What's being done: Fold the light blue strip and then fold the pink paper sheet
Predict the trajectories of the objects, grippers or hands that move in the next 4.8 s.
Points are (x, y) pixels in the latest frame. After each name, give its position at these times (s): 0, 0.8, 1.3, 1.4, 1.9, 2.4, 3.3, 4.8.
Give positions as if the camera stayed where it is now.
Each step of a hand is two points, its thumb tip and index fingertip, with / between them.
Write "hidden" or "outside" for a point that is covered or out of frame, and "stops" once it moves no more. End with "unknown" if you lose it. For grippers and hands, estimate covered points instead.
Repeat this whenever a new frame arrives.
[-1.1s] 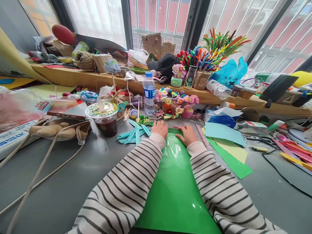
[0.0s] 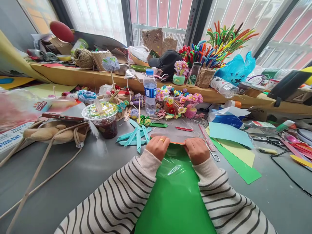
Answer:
green paper pack in clear plastic sleeve: (175, 192) (175, 189) (175, 190) (176, 189) (175, 190) (175, 191) (176, 192) (180, 184)
left hand: (168, 141)/(168, 143) (172, 150)/(175, 147) (174, 152)/(177, 145) (174, 152)/(177, 144) (175, 153)/(176, 143) (174, 152)/(177, 142) (172, 152)/(177, 145) (171, 153)/(177, 143)
right hand: (183, 142)/(185, 145) (182, 147)/(183, 149) (181, 147)/(182, 146) (181, 148)/(180, 143) (184, 152)/(179, 143) (185, 151)/(180, 143) (184, 150)/(179, 143) (173, 141)/(176, 143)

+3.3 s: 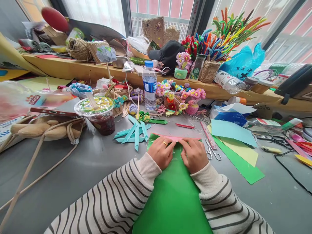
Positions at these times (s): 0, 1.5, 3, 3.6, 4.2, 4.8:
green paper pack in clear plastic sleeve: (175, 191) (180, 182) stops
pink paper sheet: (178, 138) hidden hidden hidden (176, 129) (176, 116)
left hand: (172, 150)/(177, 142) (170, 151)/(177, 141) (171, 152)/(176, 143) (175, 139)/(174, 135) (174, 136)/(175, 136) (176, 137)/(176, 136)
right hand: (184, 148)/(179, 141) (173, 138)/(176, 141) (172, 140)/(176, 140) (172, 136)/(175, 138) (172, 126)/(172, 126) (178, 100)/(178, 100)

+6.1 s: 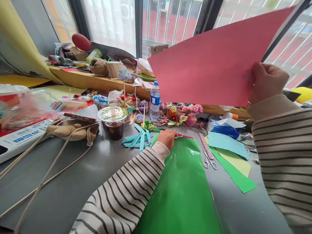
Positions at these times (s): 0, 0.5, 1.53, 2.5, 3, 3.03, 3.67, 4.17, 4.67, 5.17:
green paper pack in clear plastic sleeve: (181, 182) (162, 197) stops
pink paper sheet: (214, 68) (194, 133) (172, 181) (218, 196) (195, 202) (195, 202) (194, 195) (194, 192) (186, 151) (201, 140)
left hand: (176, 137)/(177, 139) (160, 130)/(170, 133) (153, 161)/(154, 164) (158, 152)/(159, 156) (169, 139)/(184, 147) (171, 141)/(184, 149) (176, 153)/(178, 145) (171, 142)/(168, 138) (153, 120)/(150, 118) (171, 138)/(170, 132)

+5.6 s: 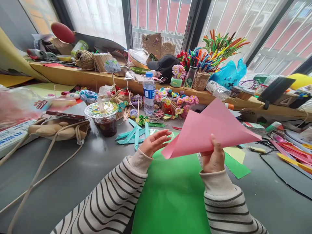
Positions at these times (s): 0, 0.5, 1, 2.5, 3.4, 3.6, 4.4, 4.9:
pink paper sheet: (209, 130) (188, 139) (189, 133) (184, 135) stops
left hand: (167, 137)/(169, 131) (178, 151)/(180, 143) (173, 143)/(175, 145) (171, 142)/(172, 143) (169, 140)/(170, 144) (170, 141)/(170, 145) (169, 140)/(169, 144) (168, 139)/(166, 142)
right hand: (212, 137)/(215, 131) (194, 141)/(194, 133) (188, 145)/(191, 137) (184, 148)/(190, 138) stops

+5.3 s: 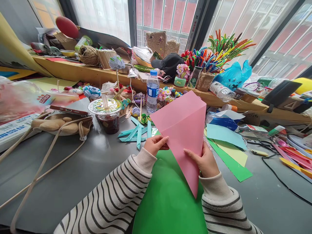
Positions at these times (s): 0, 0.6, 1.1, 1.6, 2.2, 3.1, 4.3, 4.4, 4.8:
pink paper sheet: (185, 133) (185, 133) (185, 132) (184, 132) (184, 132) (182, 134) (187, 145) stops
left hand: (171, 138)/(169, 140) (171, 137)/(168, 143) (170, 137)/(168, 144) (170, 137)/(167, 143) (170, 136)/(166, 143) (169, 136)/(166, 142) (172, 141)/(169, 148) stops
right hand: (186, 150)/(192, 137) (186, 150)/(192, 137) (186, 150)/(192, 138) (186, 150)/(192, 137) (185, 150)/(192, 136) (185, 151)/(190, 138) (195, 144)/(195, 138) stops

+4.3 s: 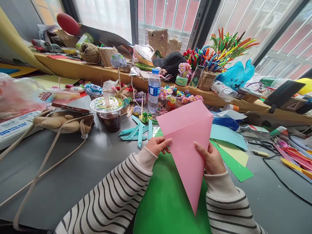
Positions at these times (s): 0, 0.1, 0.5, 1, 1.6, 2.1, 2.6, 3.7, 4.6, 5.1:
pink paper sheet: (188, 144) (188, 144) (188, 144) (187, 143) (182, 136) (193, 116) (227, 204) (190, 195) (199, 204) (206, 199)
left hand: (173, 140)/(171, 147) (174, 140)/(170, 147) (174, 140)/(170, 147) (172, 140)/(169, 147) (167, 134)/(163, 142) (169, 135)/(170, 137) (184, 151)/(191, 149) (185, 130)/(184, 125) (215, 134)/(205, 117) (217, 143)/(199, 116)
right hand: (196, 143)/(197, 137) (196, 143)/(197, 137) (196, 143)/(197, 137) (195, 143)/(194, 138) (187, 150)/(185, 147) (193, 151)/(193, 141) unknown

